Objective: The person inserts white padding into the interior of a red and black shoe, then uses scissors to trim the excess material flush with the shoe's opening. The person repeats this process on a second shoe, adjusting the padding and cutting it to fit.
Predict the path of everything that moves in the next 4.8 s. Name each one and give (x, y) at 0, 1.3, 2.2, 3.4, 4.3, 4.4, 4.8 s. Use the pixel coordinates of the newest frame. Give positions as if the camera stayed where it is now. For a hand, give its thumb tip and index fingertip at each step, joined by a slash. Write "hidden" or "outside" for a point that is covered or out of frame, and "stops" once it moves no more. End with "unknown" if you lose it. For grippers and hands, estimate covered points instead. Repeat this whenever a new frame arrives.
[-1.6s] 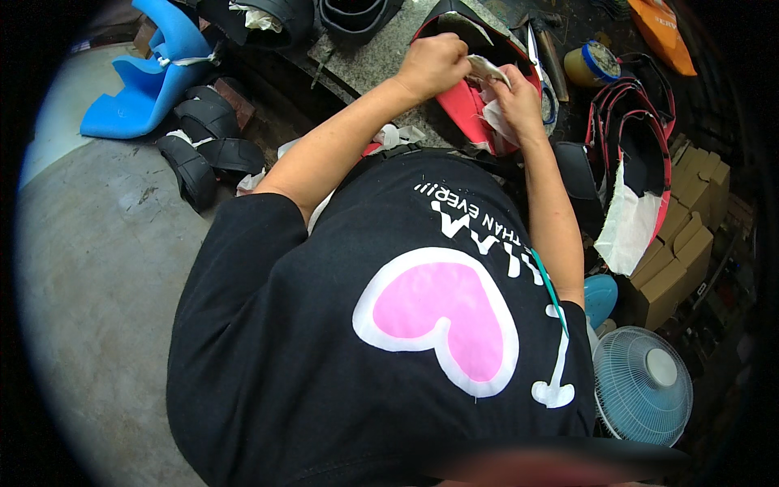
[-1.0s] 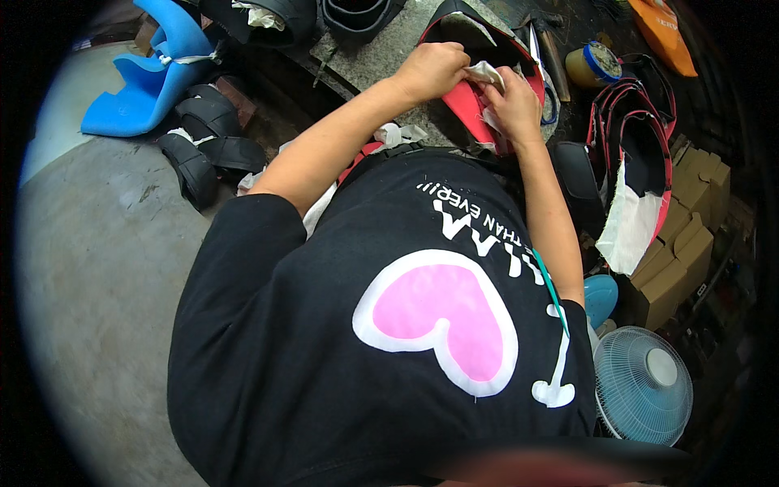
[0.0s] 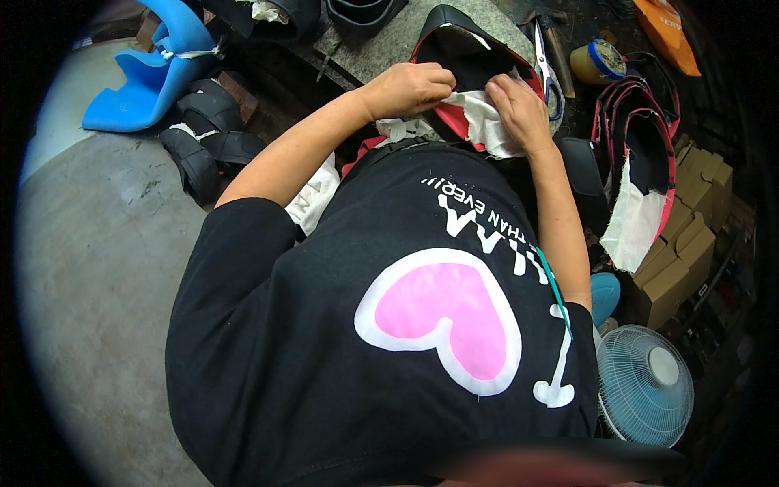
red and black shoe upper with white lining: (472, 83) (484, 72) (489, 70) (471, 75) stops
left hand: (436, 103)/(442, 94) (480, 73)/(495, 69) (484, 98)/(490, 52) (497, 60)/(493, 46) (487, 58)/(484, 52) (486, 55)/(484, 49) (481, 53)/(479, 48)
right hand: (488, 91)/(491, 85) (490, 125)/(496, 110) (505, 50)/(518, 40) (510, 57)/(525, 39) (490, 53)/(511, 33) (492, 54)/(512, 33) (498, 58)/(525, 42)

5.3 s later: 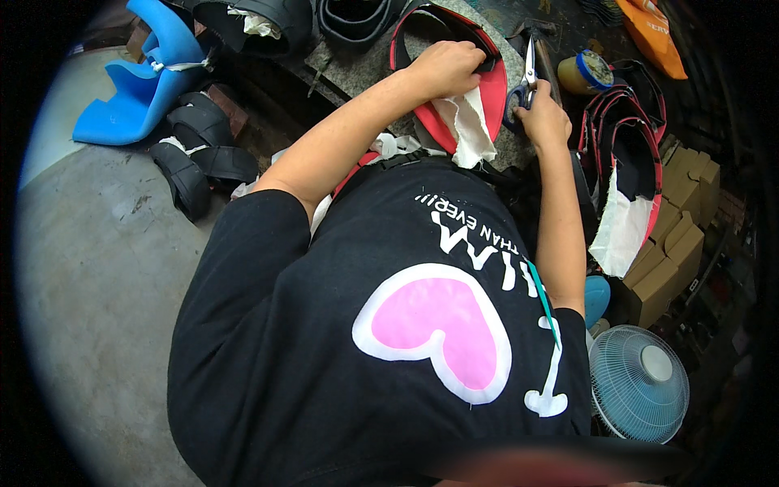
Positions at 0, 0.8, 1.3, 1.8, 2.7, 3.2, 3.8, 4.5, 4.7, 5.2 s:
blue-handled scissors: (528, 83) (497, 116) (496, 117) (495, 116) (501, 110) (535, 91) (535, 59) stops
left hand: (471, 72)/(477, 62) (472, 64)/(477, 57) (436, 82)/(438, 76) (477, 57)/(473, 51) (476, 51)/(476, 50) (476, 55)/(471, 44) (470, 53)/(467, 42) (479, 65)/(476, 51) stops
right hand: (522, 107)/(538, 90) (498, 144)/(520, 127) (497, 146)/(518, 127) (498, 144)/(517, 125) (500, 128)/(520, 113) (525, 108)/(548, 99) (460, 76)/(476, 65) (487, 65)/(494, 66) (496, 68)/(500, 68) (493, 64)/(500, 67)

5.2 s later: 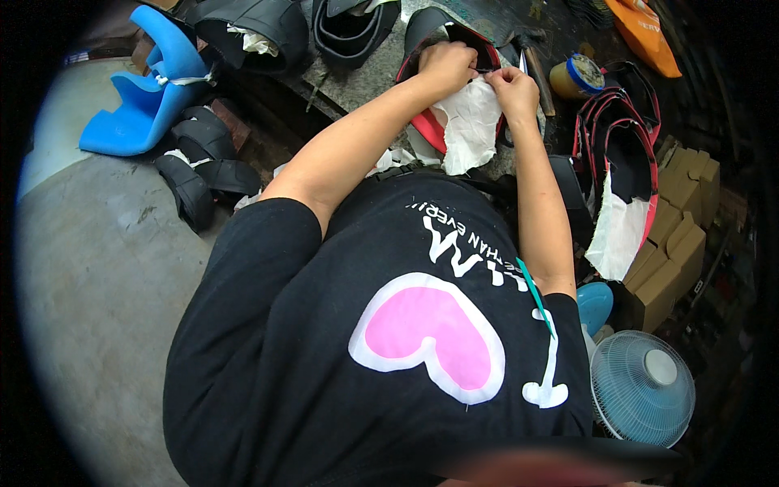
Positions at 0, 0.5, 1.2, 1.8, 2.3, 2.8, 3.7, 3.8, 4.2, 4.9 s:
red and black shoe upper with white lining: (458, 95) (459, 100) (450, 100) (453, 95) (463, 77) (469, 75) (465, 79) (462, 78) (461, 80) (454, 82)
left hand: (474, 73)/(468, 64) (475, 89)/(472, 76) (453, 101)/(467, 79) (459, 152)/(472, 129) (432, 74)/(448, 52) (443, 92)/(456, 71) (438, 95)/(433, 81) (435, 90)/(432, 82) (427, 74)/(422, 69) (430, 79)/(427, 69)
right hand: (486, 74)/(493, 77) (500, 65)/(507, 65) (484, 94)/(481, 81) (487, 76)/(505, 57) (504, 35)/(510, 13) (491, 82)/(474, 65) (464, 82)/(457, 79) (457, 90)/(453, 85) (445, 109)/(444, 89) (436, 114)/(441, 93)

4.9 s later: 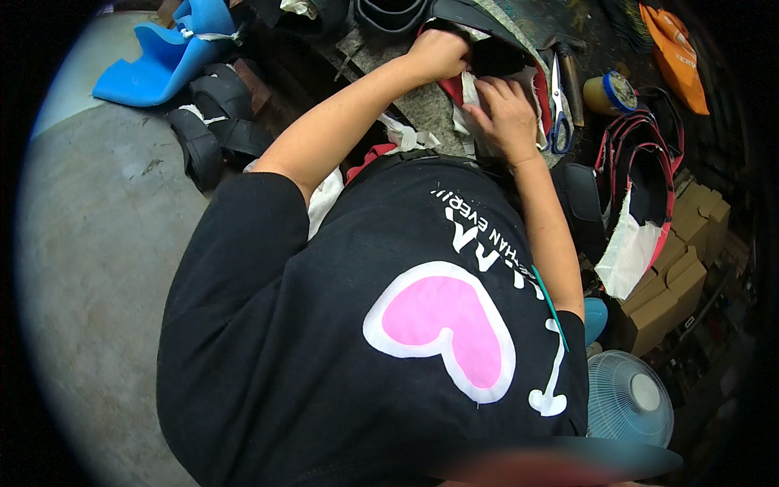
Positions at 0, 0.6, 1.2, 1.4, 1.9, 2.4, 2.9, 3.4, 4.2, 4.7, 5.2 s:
left hand: (465, 68)/(463, 58) (451, 83)/(472, 74) (446, 84)/(448, 75) (441, 83)/(446, 75) (431, 77)/(437, 69) (429, 87)/(438, 82) (435, 94)/(452, 84) (578, 116)/(598, 105) (621, 97)/(617, 66) (531, 31)/(544, 21) (460, 91)/(454, 76)
right hand: (468, 104)/(476, 84) (485, 97)/(488, 90) (473, 98)/(467, 81) (465, 101)/(458, 84) (452, 114)/(441, 93) (454, 109)/(447, 96) (462, 107)/(461, 95) (649, 139)/(653, 122) (617, 116)/(615, 104) (625, 116)/(625, 103) (494, 95)/(486, 66)

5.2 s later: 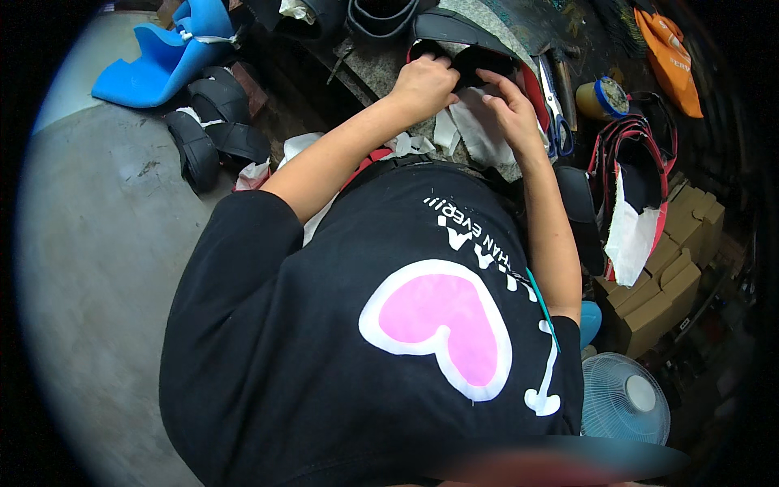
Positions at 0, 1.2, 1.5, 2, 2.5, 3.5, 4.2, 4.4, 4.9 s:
left hand: (454, 96)/(449, 82) (436, 79)/(433, 74) (436, 80)/(432, 74) (438, 83)/(437, 76) (491, 78)/(499, 69) (506, 92)/(505, 79) (502, 74)/(499, 69) stops
right hand: (488, 100)/(480, 72) (433, 118)/(440, 94) (435, 107)/(445, 90) (512, 96)/(536, 66) (533, 100)/(549, 75) (520, 111)/(535, 85) (503, 105)/(520, 81) (491, 98)/(522, 80) (488, 103)/(508, 86)

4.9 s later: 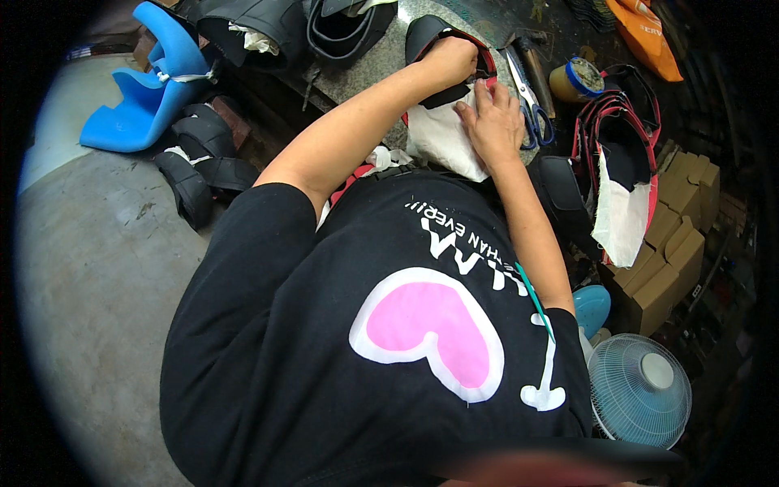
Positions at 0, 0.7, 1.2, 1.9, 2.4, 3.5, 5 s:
red and black shoe upper with white lining: (449, 100) (449, 100) (452, 99) (451, 99) (447, 102) (452, 101) (466, 90)
blue-handled scissors: (528, 102) (528, 102) (528, 102) (526, 89) (526, 97) (541, 135) (517, 45)
left hand: (472, 66)/(471, 63) (472, 67)/(469, 63) (466, 71)/(468, 65) (449, 49)/(465, 38) (452, 51)/(459, 48) (464, 69)/(465, 69) (419, 65)/(411, 44)
right hand: (462, 104)/(480, 84) (468, 103)/(486, 82) (479, 99)/(496, 81) (536, 112)/(536, 76) (516, 123)/(542, 70) (532, 149)/(560, 76) (510, 93)/(539, 53)

